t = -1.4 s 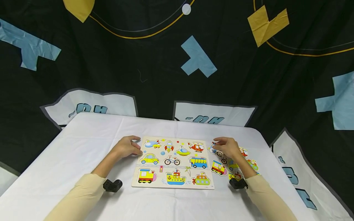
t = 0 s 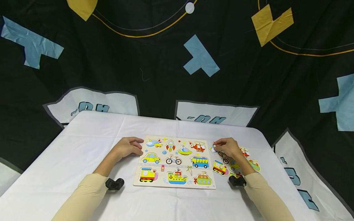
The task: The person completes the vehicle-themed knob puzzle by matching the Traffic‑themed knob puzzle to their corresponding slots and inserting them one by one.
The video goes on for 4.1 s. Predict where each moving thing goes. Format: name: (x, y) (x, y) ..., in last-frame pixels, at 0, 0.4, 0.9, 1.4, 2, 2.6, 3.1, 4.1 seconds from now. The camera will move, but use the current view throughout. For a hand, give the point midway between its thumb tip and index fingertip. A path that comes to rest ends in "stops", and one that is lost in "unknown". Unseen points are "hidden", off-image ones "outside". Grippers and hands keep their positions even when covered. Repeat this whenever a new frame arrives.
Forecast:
blue and yellow airplane puzzle piece: (217, 150) (216, 149) (208, 145) (193, 142) (171, 141) (157, 141) (155, 143) (153, 143)
right hand: (209, 145) (210, 144) (203, 141) (189, 140) (167, 138) (154, 139) (150, 140) (149, 140)

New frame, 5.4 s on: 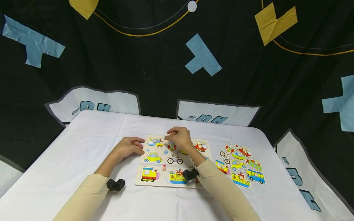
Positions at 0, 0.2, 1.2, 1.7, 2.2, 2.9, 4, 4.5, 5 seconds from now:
red-finned rocket puzzle piece: (230, 149) (230, 149) (230, 149) (230, 149) (230, 149) (229, 149) (224, 145) (208, 144) (193, 146)
right hand: (163, 135) (169, 134) (212, 134) (225, 139) (226, 145) (225, 146) (221, 142) (203, 141) (189, 143)

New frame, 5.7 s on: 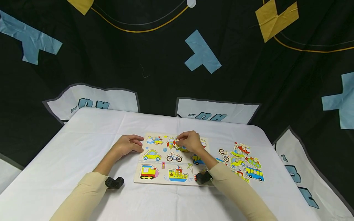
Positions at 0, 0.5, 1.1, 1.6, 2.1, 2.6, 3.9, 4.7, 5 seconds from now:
right hand: (173, 140) (169, 141) (166, 142) (166, 142) (166, 142) (173, 138) (212, 136) (228, 143) (232, 146)

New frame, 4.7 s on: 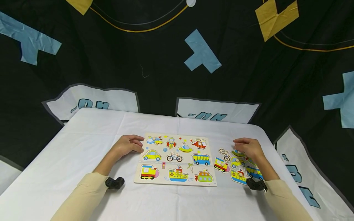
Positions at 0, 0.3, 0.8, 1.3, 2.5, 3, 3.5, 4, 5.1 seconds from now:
yellow flying saucer puzzle piece: (238, 153) (238, 153) (238, 153) (238, 153) (238, 153) (236, 149) (229, 143) (219, 142) (196, 145)
right hand: (229, 142) (232, 146) (232, 150) (232, 150) (233, 150) (231, 147) (224, 140) (213, 139) (191, 143)

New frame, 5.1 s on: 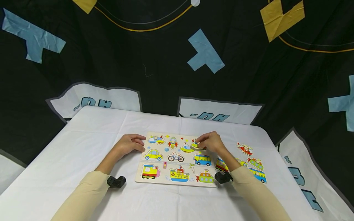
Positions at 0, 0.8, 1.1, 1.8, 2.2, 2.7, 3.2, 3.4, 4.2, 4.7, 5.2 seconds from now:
yellow flying saucer puzzle piece: (197, 145) (188, 148) stops
right hand: (193, 143) (184, 145) (183, 146) (182, 146) (182, 146) (182, 147) (181, 147) (182, 146) (202, 137) (219, 136) (233, 136)

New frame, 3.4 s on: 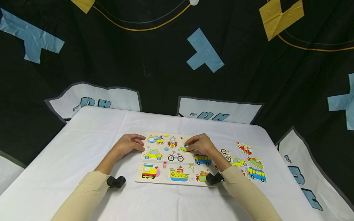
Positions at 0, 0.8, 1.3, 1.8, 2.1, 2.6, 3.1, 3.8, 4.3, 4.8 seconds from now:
right hand: (182, 146) (202, 137) (218, 135) (233, 135) (236, 139) (238, 143) (237, 145) (238, 146) (238, 146) (237, 144)

